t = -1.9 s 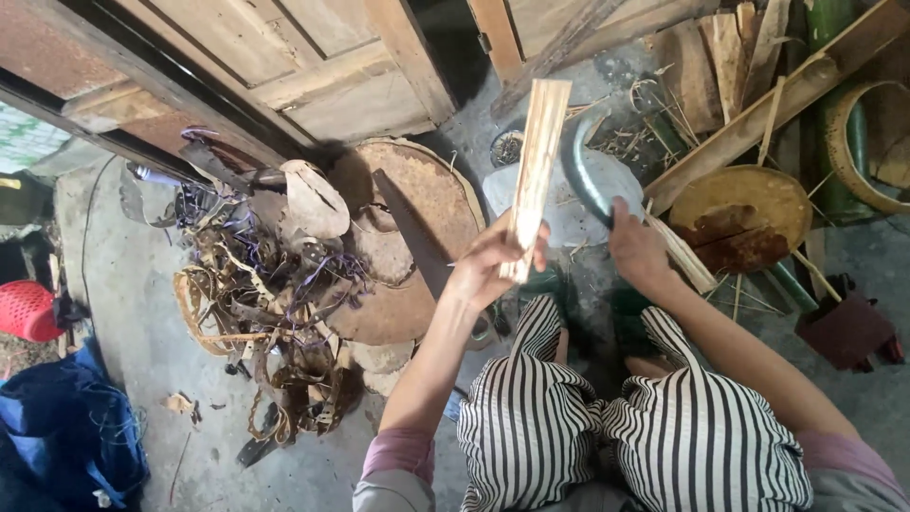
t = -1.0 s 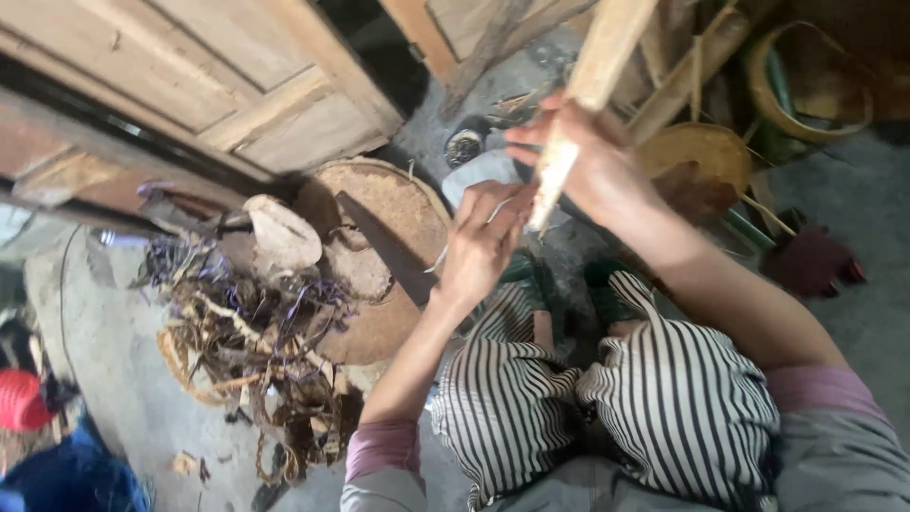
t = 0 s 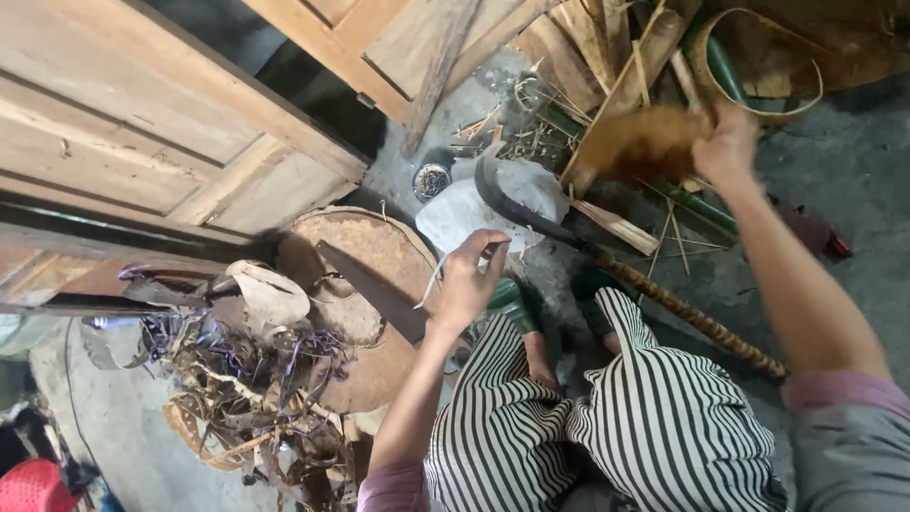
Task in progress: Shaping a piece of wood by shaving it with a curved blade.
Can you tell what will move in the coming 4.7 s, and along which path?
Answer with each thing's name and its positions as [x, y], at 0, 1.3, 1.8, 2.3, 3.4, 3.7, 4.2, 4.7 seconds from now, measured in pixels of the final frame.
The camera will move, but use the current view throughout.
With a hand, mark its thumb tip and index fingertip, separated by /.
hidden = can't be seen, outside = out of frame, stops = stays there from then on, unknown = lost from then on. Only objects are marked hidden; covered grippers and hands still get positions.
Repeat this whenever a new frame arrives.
narrow pale wood slat: [690, 88] [539, 118] [724, 84] [527, 123] [471, 176] [455, 200] [444, 192] [428, 212]
long-handled curved blade: [594, 252] [594, 252] [594, 252] [594, 252] hidden hidden hidden [551, 239]
round tan disc with dark stain: [647, 144] [440, 132] [418, 109] [426, 140] [410, 245] stops
left hand: [509, 247]/[513, 239] [395, 194]/[420, 214] [354, 172]/[382, 183] [375, 194]/[395, 208] [437, 196]/[447, 169] [440, 189]/[446, 183] [423, 186]/[438, 160] [380, 196]/[395, 176]
right hand: [699, 129]/[704, 117] [593, 174]/[578, 209] [527, 170]/[553, 187] [576, 171]/[597, 199] [520, 189]/[524, 232] [481, 204]/[474, 234] [483, 235]/[469, 207] [557, 253]/[555, 217]

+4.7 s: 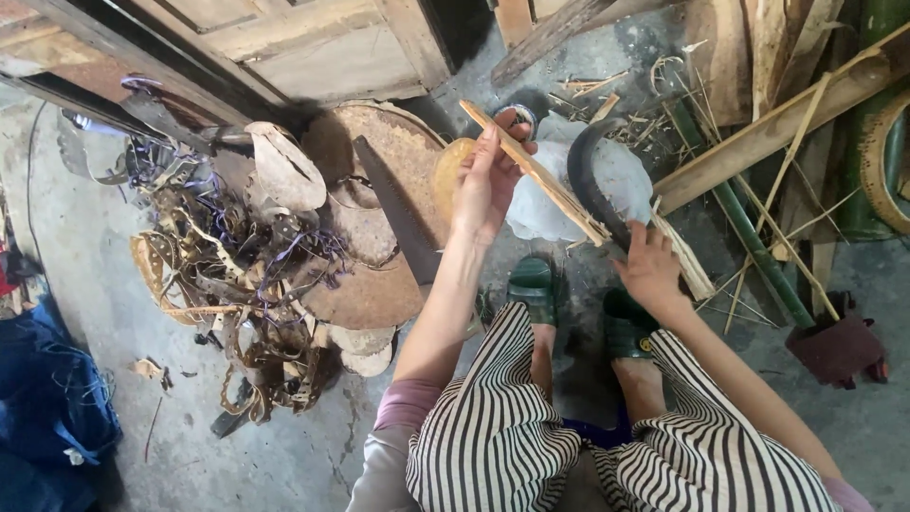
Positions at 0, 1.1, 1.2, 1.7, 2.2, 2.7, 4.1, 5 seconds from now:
narrow pale wood slat: [533, 171] [552, 198] stops
long-handled curved blade: [628, 249] [833, 251] [833, 251] [830, 237] stops
wide orange-brown wood slat: [768, 50] [768, 50] [768, 50] [768, 50] [787, 28] [742, 135] [606, 155] [605, 159]
left hand: [492, 130]/[514, 112] [507, 195]/[512, 184] [507, 202]/[514, 192] [497, 214]/[505, 209] [490, 223]/[496, 215] [542, 212]/[551, 203] [519, 186]/[504, 163] [515, 189]/[513, 177]
right hand: [616, 261]/[633, 224] [819, 210]/[866, 172] [821, 210]/[871, 167] [741, 85]/[780, 66] [779, 65]/[773, 81] [735, 166]/[719, 187] [625, 200]/[645, 161] [613, 212]/[637, 177]

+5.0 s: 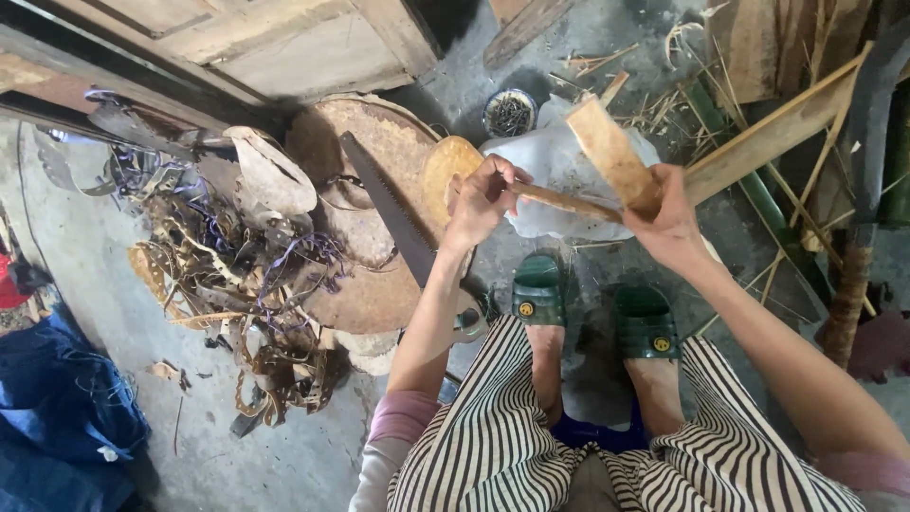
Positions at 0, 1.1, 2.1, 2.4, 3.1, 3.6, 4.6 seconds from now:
narrow pale wood slat: [564, 202] [570, 236] [540, 220] [508, 222] [492, 187] [491, 193] [483, 217]
wide orange-brown wood slat: [616, 156] [714, 109] [668, 112] [700, 49] [687, 79] stops
tapered whitish split wood piece: [705, 254] [705, 254] [705, 254] [705, 254] [705, 254] [695, 235] [735, 225]
left hand: [517, 194]/[515, 182] [518, 184]/[516, 171] [522, 194]/[518, 190] [499, 191]/[522, 187] [498, 194]/[482, 175] [491, 210]/[474, 183] [484, 235]/[471, 198]
right hand: [626, 212]/[652, 173] [588, 245]/[575, 233] [680, 158]/[702, 112] [709, 125]/[728, 73] [778, 224]/[773, 207] [688, 263]/[710, 244] outside

